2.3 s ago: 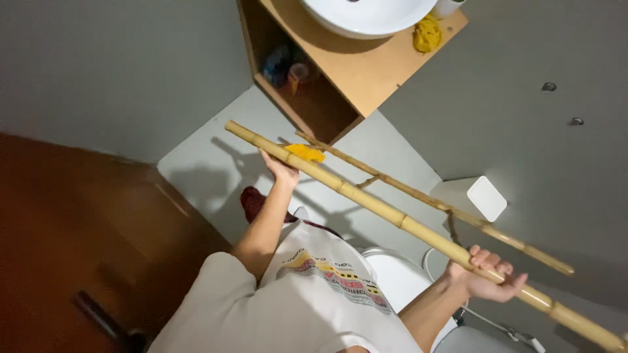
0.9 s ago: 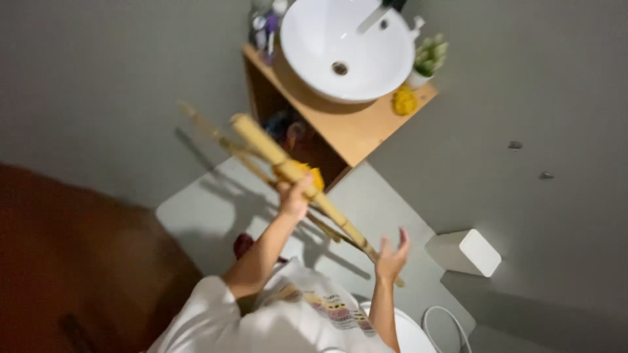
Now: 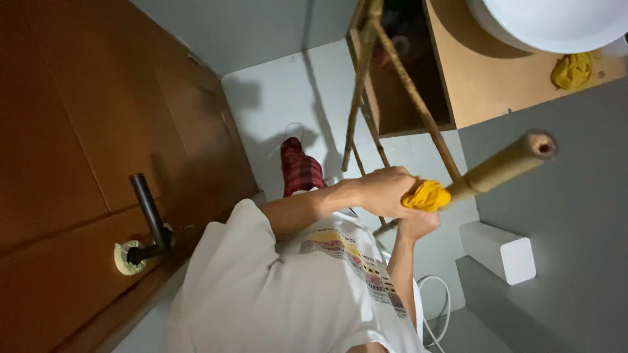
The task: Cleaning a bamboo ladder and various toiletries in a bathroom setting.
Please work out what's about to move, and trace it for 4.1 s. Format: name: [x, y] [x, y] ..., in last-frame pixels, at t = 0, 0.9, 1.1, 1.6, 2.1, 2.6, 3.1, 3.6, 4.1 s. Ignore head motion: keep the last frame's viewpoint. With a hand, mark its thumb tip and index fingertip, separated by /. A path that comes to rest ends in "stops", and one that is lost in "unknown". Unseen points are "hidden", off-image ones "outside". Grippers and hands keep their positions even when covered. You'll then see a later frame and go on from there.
bamboo ladder: [407, 147] [366, 155] [370, 154] [413, 170] [435, 172] [420, 198] [460, 241] [478, 233] [508, 208]
orange-yellow cloth: [427, 196] [439, 137] [438, 135] [324, 89] [356, 97] [345, 123] [265, 144] [264, 133] [283, 84]
left hand: [429, 215]/[418, 198] [468, 178]/[455, 149] [461, 163]/[439, 154] [335, 87]/[327, 72] [381, 99]/[376, 57] [364, 135]/[359, 119] [283, 129]/[271, 136] [279, 126]/[272, 130] [300, 74]/[290, 87]
right hand: [415, 199]/[415, 206] [394, 195]/[396, 202] [402, 191]/[405, 198] [445, 211]/[448, 217] [486, 222]/[491, 225] [453, 237]/[458, 238] [458, 300]/[453, 306] [459, 302]/[455, 310] [486, 295]/[476, 295]

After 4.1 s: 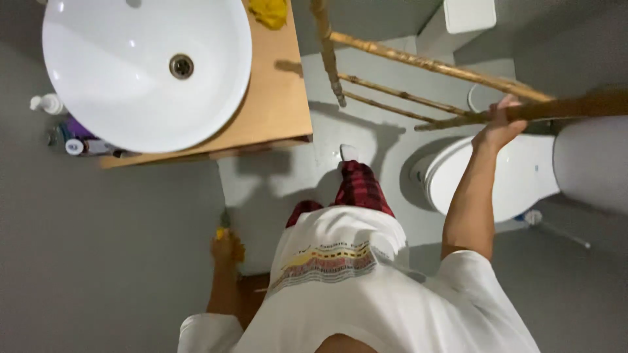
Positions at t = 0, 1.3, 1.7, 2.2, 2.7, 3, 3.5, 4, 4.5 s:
bamboo ladder: [412, 90] outside outside outside outside stops
orange-yellow cloth: [232, 245] [268, 217] [267, 223] [273, 223] [288, 155] [288, 140] [308, 124] [294, 87] outside
left hand: [223, 227]/[235, 237] [264, 183]/[266, 188] [262, 191]/[260, 195] [266, 192]/[268, 195] [283, 127]/[291, 137] [292, 125]/[289, 116] [314, 123]/[297, 110] [267, 183]/[266, 185] [243, 210]/[243, 205]
right hand: [510, 94]/[506, 106] outside outside outside [372, 112]/[380, 109] [384, 86]/[385, 86] [319, 114]/[304, 117] [287, 97]/[288, 89] [320, 2]/[326, 8]

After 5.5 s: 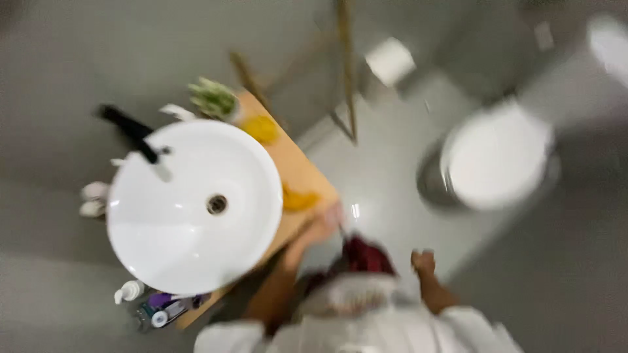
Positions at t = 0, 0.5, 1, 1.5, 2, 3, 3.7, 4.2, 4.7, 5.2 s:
bright yellow cloth: [259, 128] [259, 128] [259, 128] [253, 142] [273, 137] [431, 208] [448, 157] [421, 233] [457, 168] [352, 224]
left hand: [338, 219]/[336, 203] [304, 144]/[281, 136] [272, 151]/[248, 151] [277, 144]/[259, 144] [307, 144]/[289, 133] [424, 232]/[422, 227] [299, 310]/[296, 315] [317, 302]/[314, 303] [349, 235]/[347, 237] [331, 216]/[341, 209]
right hand: [410, 263]/[418, 263] [415, 324]/[418, 326] [459, 287]/[464, 289] [480, 286]/[475, 292] [464, 242]/[461, 241] [438, 194]/[427, 193] [440, 162]/[445, 161] [426, 232]/[424, 237] [450, 171]/[444, 171] [382, 243]/[379, 242]

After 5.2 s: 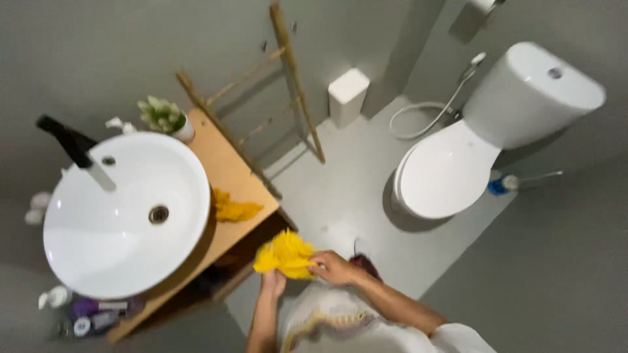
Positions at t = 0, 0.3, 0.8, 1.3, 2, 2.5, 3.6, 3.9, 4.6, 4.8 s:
bright yellow cloth: [286, 255] [297, 256] [314, 264] [305, 264] [332, 259] [310, 281] [295, 281] [309, 265] [303, 268] [303, 263]
left hand: [269, 250]/[281, 242] [282, 247]/[294, 257] [310, 273]/[297, 241] [306, 250]/[308, 261] [321, 260]/[322, 254] [321, 292]/[308, 275] [309, 281]/[303, 281] [307, 275]/[305, 270] [300, 267]/[288, 260] [306, 269]/[293, 262]
right hand: [310, 270]/[309, 269] [305, 244]/[302, 246] [310, 254]/[309, 257] [316, 231]/[315, 230] [338, 239]/[330, 246] [302, 263]/[303, 268] [313, 269]/[313, 273] [320, 257]/[316, 258] [318, 257]/[323, 260] [314, 244]/[317, 248]

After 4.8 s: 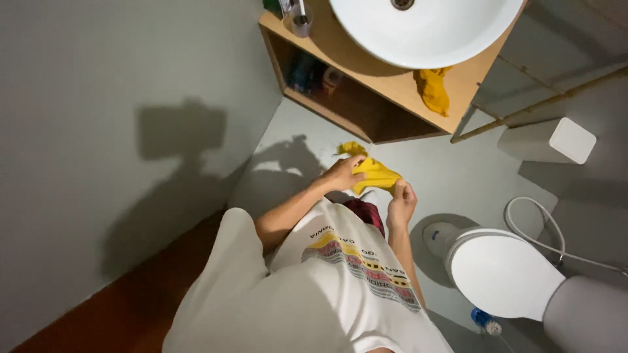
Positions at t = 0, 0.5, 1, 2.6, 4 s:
bright yellow cloth: [371, 171] [388, 180] [354, 175] [389, 263] hidden
left hand: [367, 176]/[366, 158] [361, 179]/[358, 155] [342, 176]/[345, 170] [399, 249]/[386, 248] unknown
right hand: [398, 180]/[390, 181] [399, 177]/[400, 170] [380, 172]/[385, 155] [398, 289]/[406, 282] [340, 295]/[342, 291]

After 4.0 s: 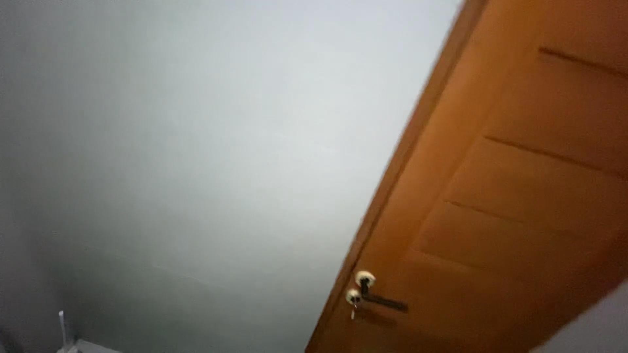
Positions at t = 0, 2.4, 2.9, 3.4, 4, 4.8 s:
right hand: [317, 306]/[314, 310] outside outside outside outside unknown

